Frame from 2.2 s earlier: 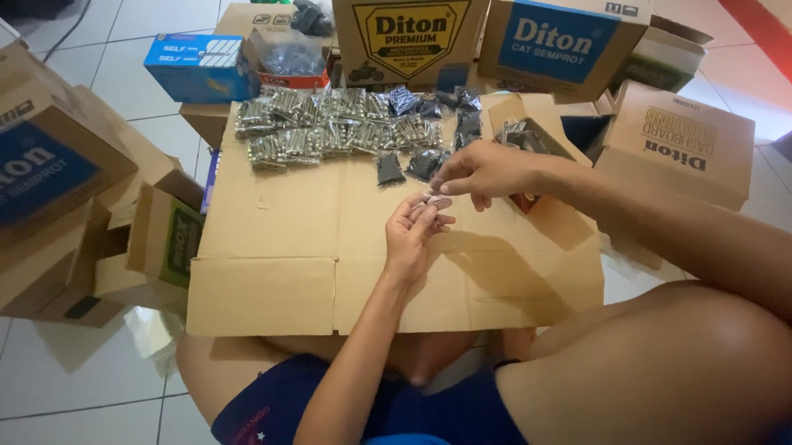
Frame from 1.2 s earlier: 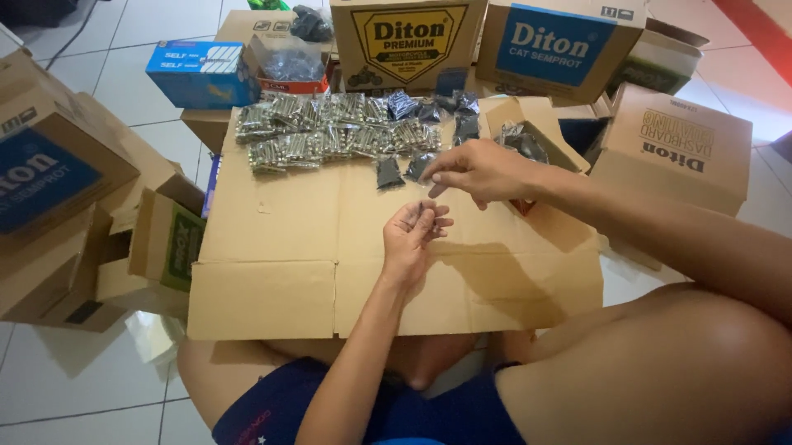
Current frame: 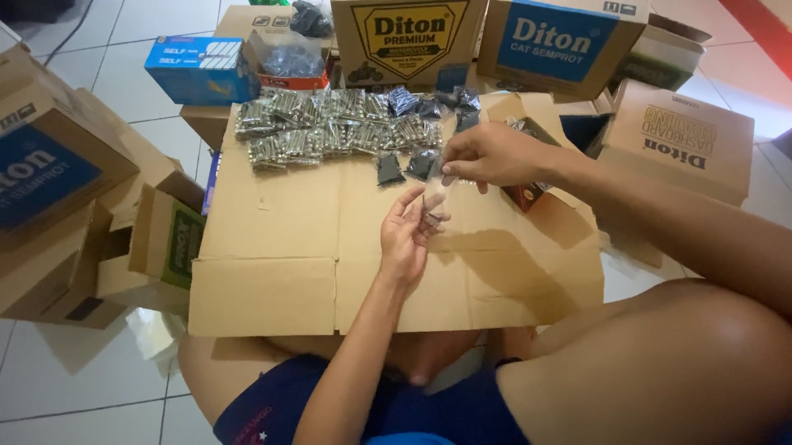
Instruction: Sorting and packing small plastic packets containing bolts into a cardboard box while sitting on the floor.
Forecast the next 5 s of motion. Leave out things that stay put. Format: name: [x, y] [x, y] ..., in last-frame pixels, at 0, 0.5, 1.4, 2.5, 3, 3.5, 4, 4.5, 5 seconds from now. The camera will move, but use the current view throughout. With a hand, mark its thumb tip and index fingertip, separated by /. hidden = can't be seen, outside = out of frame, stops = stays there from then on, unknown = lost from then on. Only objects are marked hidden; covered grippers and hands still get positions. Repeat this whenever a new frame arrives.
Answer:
bunch of small black screws: [427, 215] [425, 214] [421, 214] [420, 212] [421, 212] [422, 215] [428, 212] [417, 214] [365, 204]
small clear plastic bag: [436, 188] [435, 188] [437, 179] [442, 181] [444, 177] [441, 184] [437, 187] [429, 187] [368, 174]
left hand: [415, 205]/[419, 189] [415, 206]/[416, 204] [419, 205]/[418, 191] [428, 209]/[424, 191] [432, 213]/[424, 187] [436, 214]/[426, 189] [423, 208]/[425, 192] [419, 211]/[418, 197] [356, 198]/[353, 181]
right hand: [453, 170]/[442, 170] [452, 184]/[449, 183] [527, 166]/[519, 163] [536, 159]/[534, 161] [514, 133]/[512, 130] [454, 168]/[452, 167] [443, 174]/[437, 179] [456, 198]/[433, 184] [541, 148]/[532, 150]

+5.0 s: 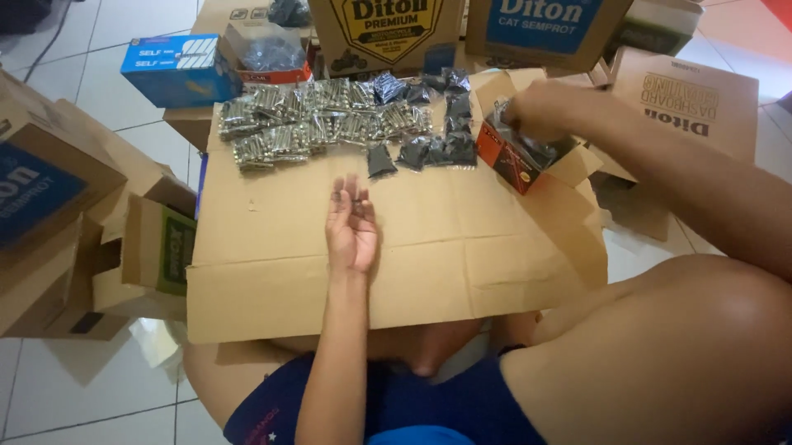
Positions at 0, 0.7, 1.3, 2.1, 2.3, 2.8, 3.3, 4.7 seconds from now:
bunch of small black screws: [353, 201] [345, 202] [346, 203] [354, 202] [391, 205] [408, 206] [412, 204] [406, 200]
small clear plastic bag: [353, 171] [343, 167] [344, 170] [360, 167] [406, 169] [418, 179] [417, 185] [419, 174]
left hand: [342, 197]/[339, 179] [338, 194]/[334, 180] [340, 195]/[336, 181] [353, 197]/[348, 180] [392, 199]/[386, 179] [410, 194]/[403, 179] [403, 192]/[405, 180] [403, 195]/[403, 181]
right hand: [528, 129]/[519, 132] [516, 145]/[519, 144] [520, 143]/[520, 144] [517, 137]/[522, 129] [471, 115]/[464, 115] [432, 170]/[429, 163] [419, 172]/[411, 173] [511, 142]/[515, 133]

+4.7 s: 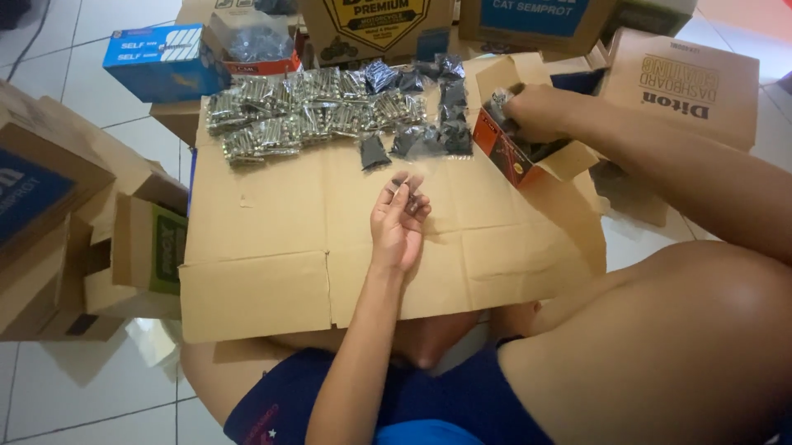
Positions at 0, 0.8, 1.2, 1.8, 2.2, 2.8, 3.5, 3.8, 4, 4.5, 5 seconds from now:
small clear plastic bag: [418, 167] [422, 167] [424, 169] [423, 168] [422, 169] [415, 163] [417, 162] [415, 161] [416, 162] [414, 167] [400, 163]
left hand: [402, 189]/[402, 175] [407, 190]/[406, 177] [406, 189]/[407, 175] [406, 188]/[408, 175] [405, 192]/[408, 176] [403, 192]/[397, 175] [402, 193]/[398, 176] [401, 193]/[397, 175] [401, 193]/[398, 175] [395, 189]/[400, 177] [384, 195]/[382, 178]
right hand: [512, 132]/[517, 122] [521, 134]/[524, 134] [525, 143]/[525, 144] [513, 150]/[518, 142] [513, 115]/[514, 109] [430, 146]/[421, 140] [427, 135]/[425, 125] [431, 145]/[426, 138] [436, 145]/[431, 137] [417, 165]/[428, 167] [420, 121]/[429, 114]

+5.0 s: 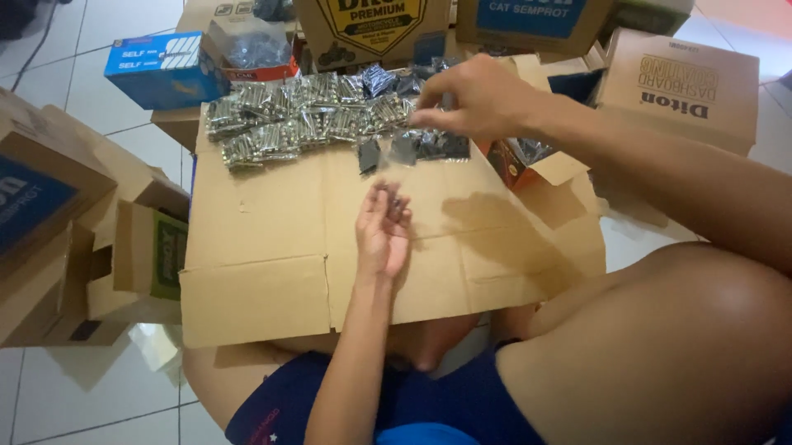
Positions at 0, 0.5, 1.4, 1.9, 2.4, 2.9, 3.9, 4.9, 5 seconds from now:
bunch of small black screws: [391, 201] [305, 210] [311, 212] stops
small clear plastic bag: [397, 164] [303, 180] [310, 179] [312, 179] [313, 175] stops
left hand: [381, 196]/[380, 180] [291, 208]/[293, 196] [298, 210]/[298, 195] [300, 208]/[298, 193] stops
right hand: [415, 123]/[424, 116] [484, 103]/[478, 98] [530, 100]/[529, 96] [522, 88]/[522, 72] [507, 106]/[510, 101] [516, 128]/[520, 131] [523, 133]/[526, 136] [532, 138]/[538, 148] [530, 147]/[539, 147]

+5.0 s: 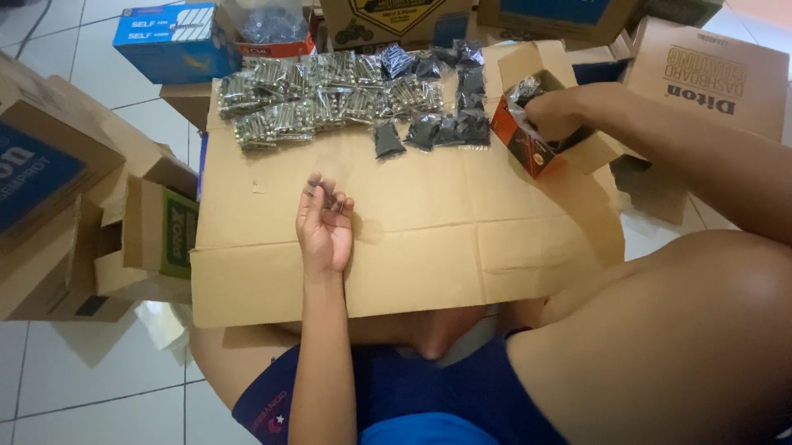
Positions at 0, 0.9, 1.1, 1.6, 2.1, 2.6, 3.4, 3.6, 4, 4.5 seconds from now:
bunch of small black screws: [325, 193] [327, 193] [327, 193] [329, 194] [329, 193] [327, 194] [413, 179] [413, 182] [413, 184] [419, 179]
small clear plastic bag: [330, 161] [331, 161] [331, 161] [333, 162] [333, 161] [332, 162] [422, 148] [425, 142] [424, 148] [422, 159]
left hand: [316, 190]/[314, 176] [317, 189]/[316, 176] [317, 191]/[318, 176] [320, 189]/[318, 175] [320, 191]/[321, 176] [319, 192]/[319, 176] [407, 176]/[406, 163] [405, 179]/[403, 167] [407, 180]/[406, 168] [409, 179]/[413, 163]
right hand: [548, 138]/[557, 138] [547, 133]/[552, 140] [539, 128]/[551, 137] [527, 131]/[533, 119] [539, 123]/[539, 127] [534, 118]/[537, 123] [451, 137]/[439, 134] [453, 116]/[445, 113] [448, 131]/[449, 123] [430, 140]/[427, 141]

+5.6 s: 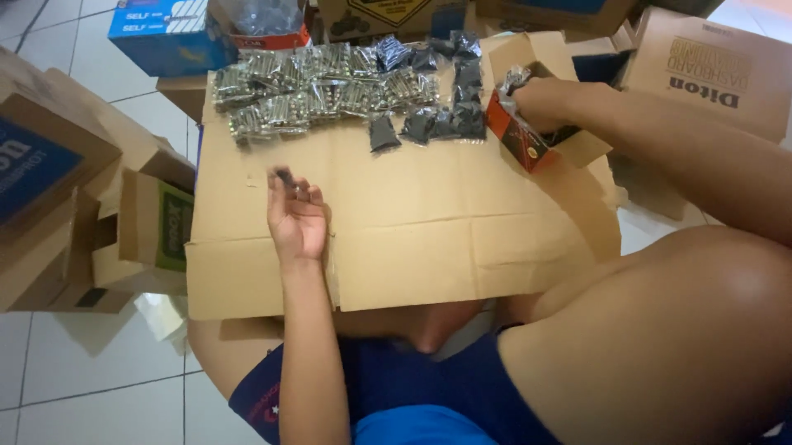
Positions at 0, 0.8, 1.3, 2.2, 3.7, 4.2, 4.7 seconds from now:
bunch of small black screws: [288, 182] [303, 183] [302, 183] [389, 182] [414, 183] [330, 184] [341, 188]
small clear plastic bag: [273, 152] [297, 149] [297, 148] [393, 146] [422, 143] [330, 151] [336, 149]
left hand: [276, 184]/[274, 171] [289, 180]/[284, 168] [288, 180]/[284, 168] [383, 177]/[382, 163] [402, 182]/[405, 166] [315, 185]/[313, 169] [327, 182]/[326, 168]
right hand: [535, 116]/[539, 115] [536, 121]/[545, 123] [543, 128]/[548, 123] [487, 83]/[468, 75] [447, 136]/[428, 122] [535, 72]/[526, 63] [542, 102]/[543, 92]

